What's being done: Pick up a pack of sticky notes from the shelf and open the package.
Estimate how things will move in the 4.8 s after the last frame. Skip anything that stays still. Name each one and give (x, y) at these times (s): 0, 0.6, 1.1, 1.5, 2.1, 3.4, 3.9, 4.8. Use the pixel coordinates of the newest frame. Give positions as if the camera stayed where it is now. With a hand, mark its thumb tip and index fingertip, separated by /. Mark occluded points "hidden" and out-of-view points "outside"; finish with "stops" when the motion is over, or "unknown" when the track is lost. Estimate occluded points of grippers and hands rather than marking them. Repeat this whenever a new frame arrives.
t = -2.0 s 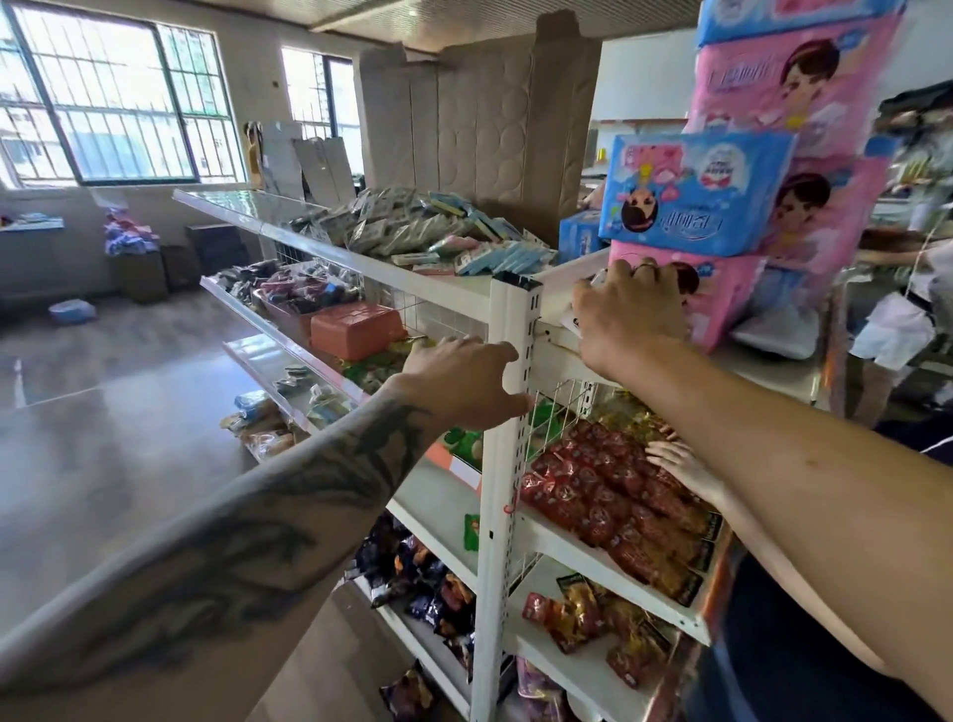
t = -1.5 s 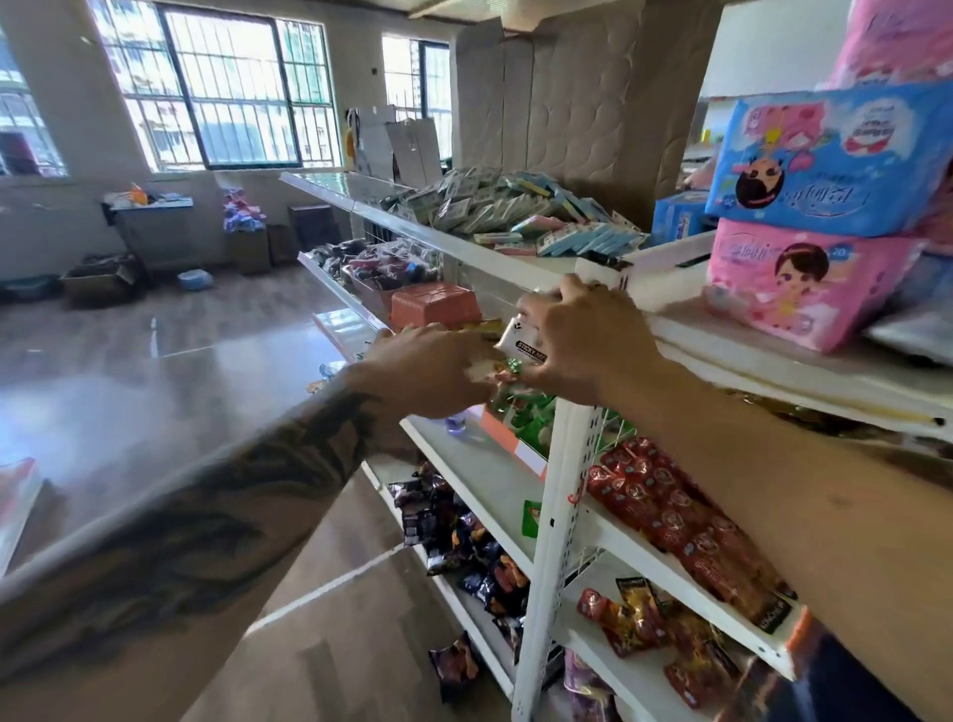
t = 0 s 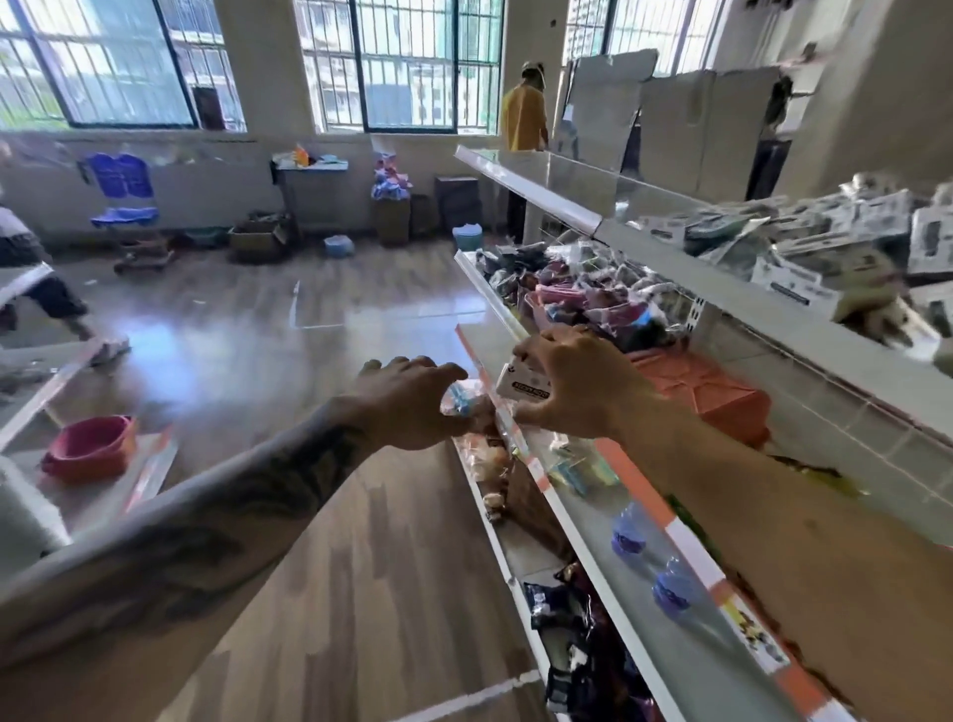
rainbow sticky note pack: (526, 380) (481, 281) (444, 205) (470, 164) (507, 133) (509, 138) (507, 129) (504, 130)
left hand: (484, 417)/(468, 367) (448, 300)/(440, 274) (420, 216)/(420, 201) (447, 182)/(450, 170) (493, 144)/(500, 135) (514, 159)/(537, 150) (524, 144)/(527, 146) (513, 152)/(529, 138)
right hand: (508, 410)/(518, 347) (475, 298)/(483, 276) (436, 216)/(449, 200) (462, 176)/(474, 159) (503, 144)/(515, 132) (519, 162)/(536, 154) (526, 133)/(534, 147) (523, 137)/(539, 143)

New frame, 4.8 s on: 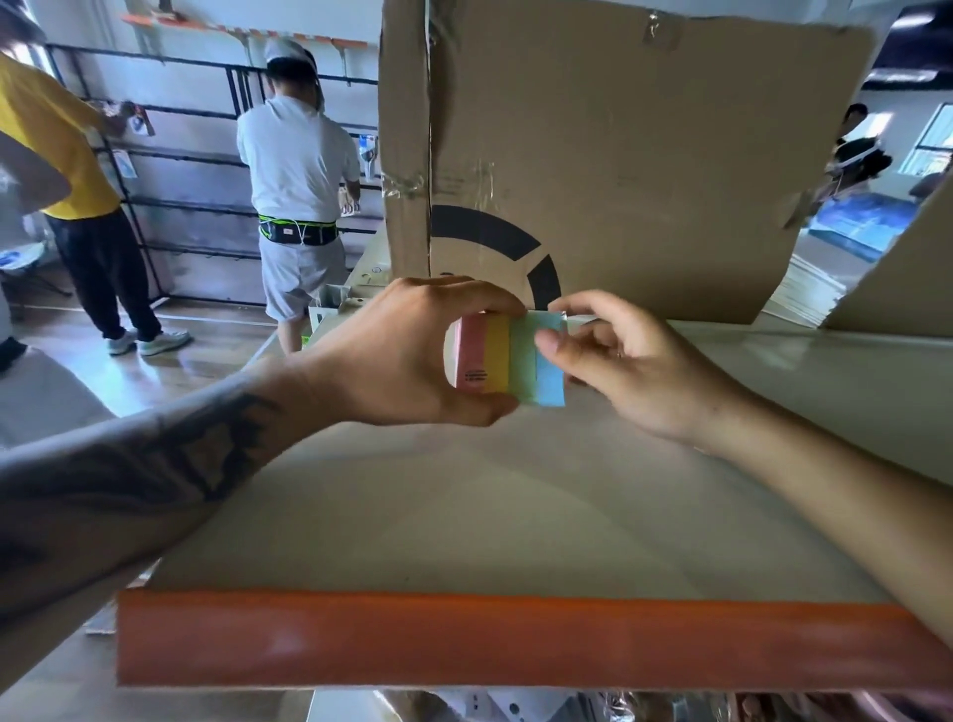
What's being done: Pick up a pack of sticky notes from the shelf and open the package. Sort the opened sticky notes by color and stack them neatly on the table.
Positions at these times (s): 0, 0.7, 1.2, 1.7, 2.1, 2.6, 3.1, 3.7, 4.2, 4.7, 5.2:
rainbow sticky note pack: (511, 357) (390, 325) (386, 319) (377, 319) stops
rainbow sticky note pack: hidden hidden hidden hidden hidden outside outside outside outside outside (859, 445)
left hand: (506, 406)/(520, 323) (390, 345)/(400, 302) (393, 347)/(418, 295) (778, 471)/(710, 356) outside outside outside outside outside outside (848, 475)/(810, 388)
right hand: (536, 333)/(543, 321) (537, 380)/(530, 348) (525, 391)/(529, 364) (797, 497)/(735, 392) outside outside outside outside outside outside outside/(948, 407)

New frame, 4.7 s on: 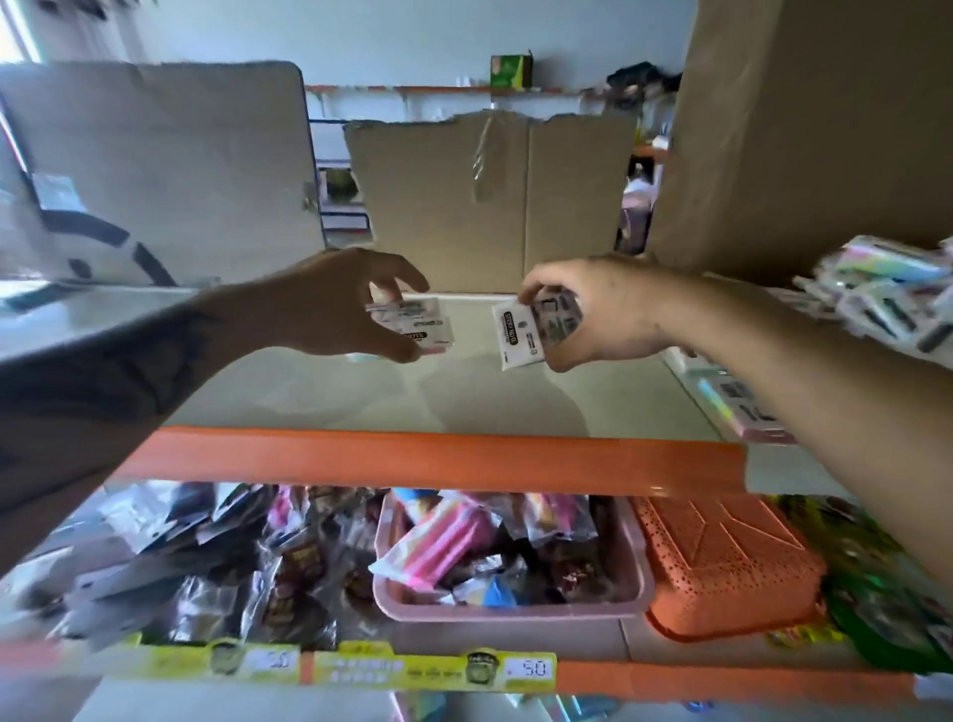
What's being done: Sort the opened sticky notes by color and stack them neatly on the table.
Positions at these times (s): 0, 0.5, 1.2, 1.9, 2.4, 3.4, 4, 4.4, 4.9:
rainbow sticky note pack: (412, 325) (158, 347) (102, 338) (70, 262) (18, 272) (51, 294) stops
rainbow sticky note pack: (536, 327) (276, 338) (231, 336) (229, 346) (229, 346) (229, 346) (229, 346) (232, 345) (176, 271)
left hand: (422, 352)/(429, 293) (169, 371)/(197, 317) (102, 355)/(144, 311) (39, 267)/(92, 272) outside/(30, 289) outside/(0, 316) (118, 322)/(175, 297) (192, 358)/(232, 325) (151, 275)/(179, 278)
right hand: (543, 370)/(519, 313) (258, 372)/(275, 325) (203, 365)/(226, 328) (111, 265)/(128, 265) (39, 323)/(50, 259) (38, 300)/(65, 289) (196, 300)/(236, 302) (225, 364)/(252, 325) (172, 273)/(212, 265)

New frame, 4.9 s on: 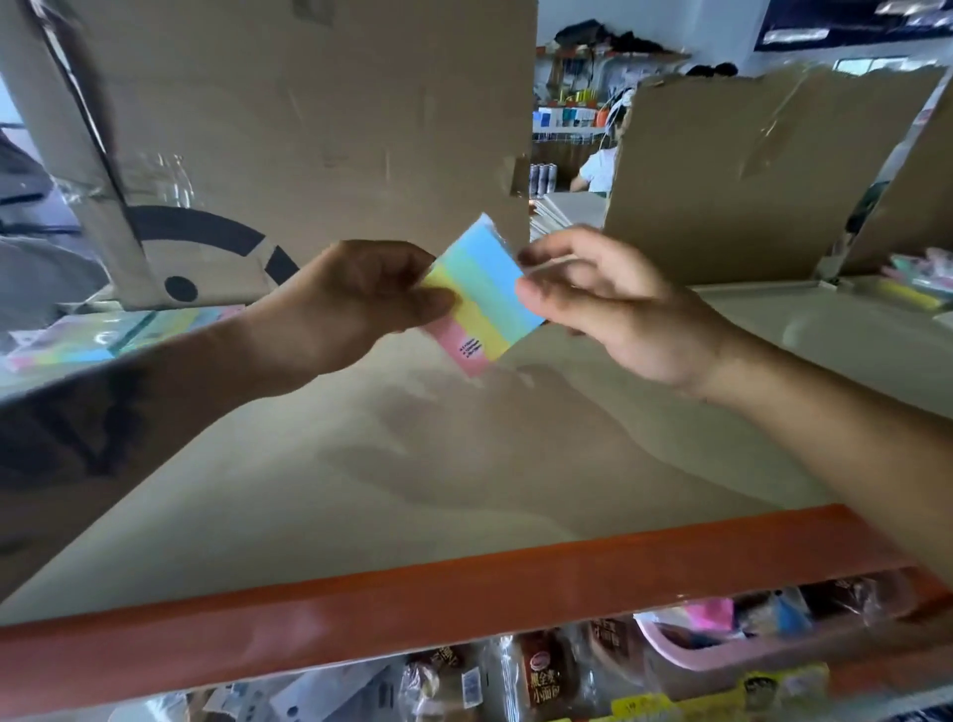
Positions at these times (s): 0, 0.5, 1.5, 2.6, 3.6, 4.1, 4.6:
rainbow sticky note pack: (479, 295) (435, 330) (285, 323) hidden hidden (286, 325) (286, 325)
pink sticky note pack: hidden hidden hidden outside (936, 329) (544, 401) (380, 438)
rainbow sticky note pack: hidden hidden hidden outside outside (633, 365) (492, 393)
left hand: (461, 305)/(454, 302) (417, 305)/(421, 305) (219, 442)/(243, 369) outside/(920, 319) outside/(864, 296) (557, 440)/(514, 354) (395, 511)/(373, 376)
right hand: (520, 300)/(517, 282) (448, 387)/(444, 294) (287, 343)/(284, 314) outside outside (683, 414)/(623, 357) (487, 457)/(442, 389)

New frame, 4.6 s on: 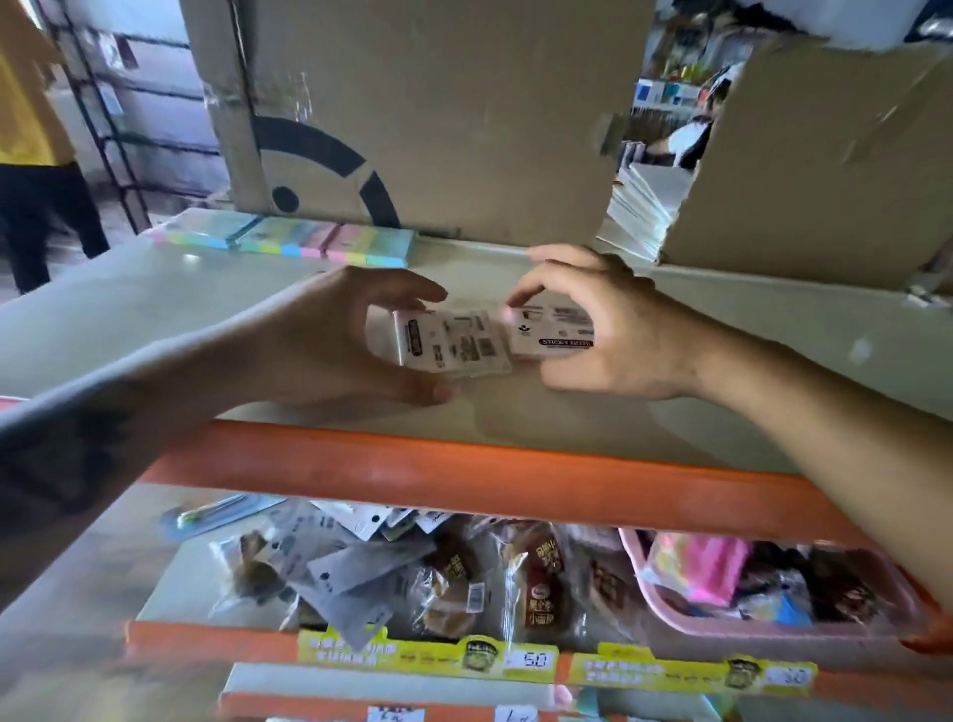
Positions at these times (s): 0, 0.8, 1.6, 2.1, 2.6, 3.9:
pink sticky note pack: (451, 342) (520, 238) (488, 247) (488, 259) stops
rainbow sticky note pack: (551, 332) (565, 336) (565, 336) (565, 336) (563, 339) (315, 285)
left hand: (456, 403)/(448, 296) (503, 230)/(492, 239) (439, 337)/(419, 291) (451, 337)/(422, 292) (521, 364)/(539, 306) (296, 340)/(315, 229)
right hand: (541, 375)/(507, 318) (542, 265)/(602, 199) (481, 280)/(479, 246) (491, 270)/(478, 242) (569, 371)/(548, 306) (310, 347)/(304, 199)

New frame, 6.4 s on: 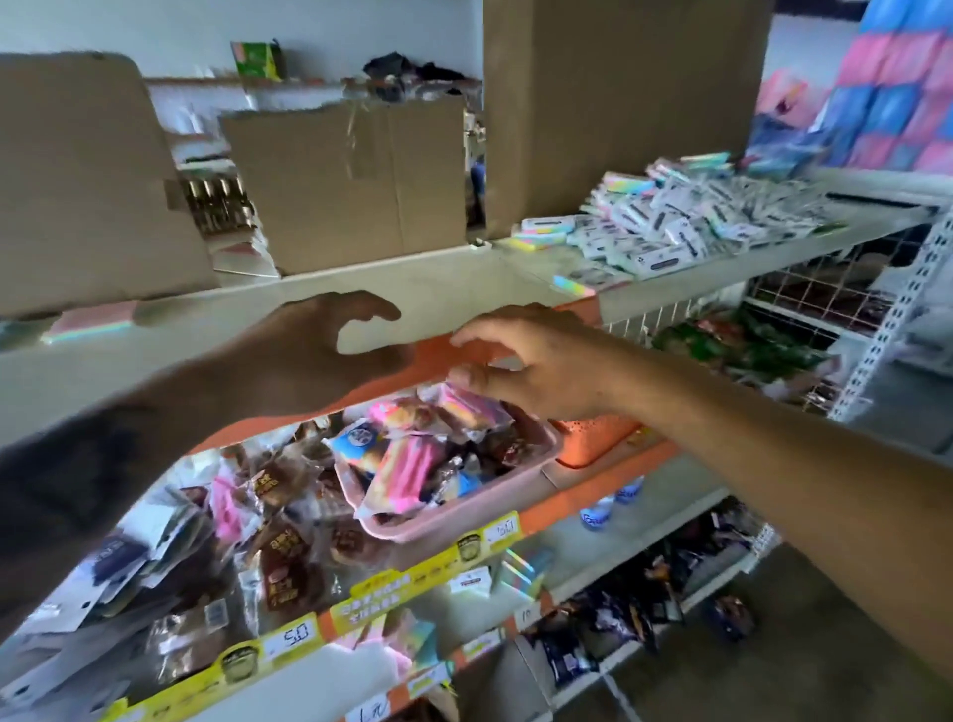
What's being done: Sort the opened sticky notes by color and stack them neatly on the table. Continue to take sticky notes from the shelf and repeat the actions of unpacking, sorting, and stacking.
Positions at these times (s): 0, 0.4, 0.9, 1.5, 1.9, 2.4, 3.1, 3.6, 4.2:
rainbow sticky note pack: (591, 280) (591, 280) (593, 282) (563, 275) (516, 286) (325, 318) (69, 384) outside outside
green sticky note pack: hidden hidden (650, 253) (634, 243) (620, 223) (423, 271) (188, 344) (130, 346) hidden
left hand: (423, 346)/(413, 302) (595, 264)/(580, 262) (618, 266)/(597, 260) (583, 283)/(561, 268) (534, 287)/(514, 271) (359, 322)/(335, 302) (97, 408)/(87, 359) outside/(28, 310) outside
right hand: (451, 371)/(450, 338) (648, 309)/(637, 297) (650, 261)/(632, 249) (639, 259)/(609, 245) (633, 225)/(589, 238) (441, 275)/(419, 280) (219, 362)/(190, 346) (44, 354)/(48, 269) outside

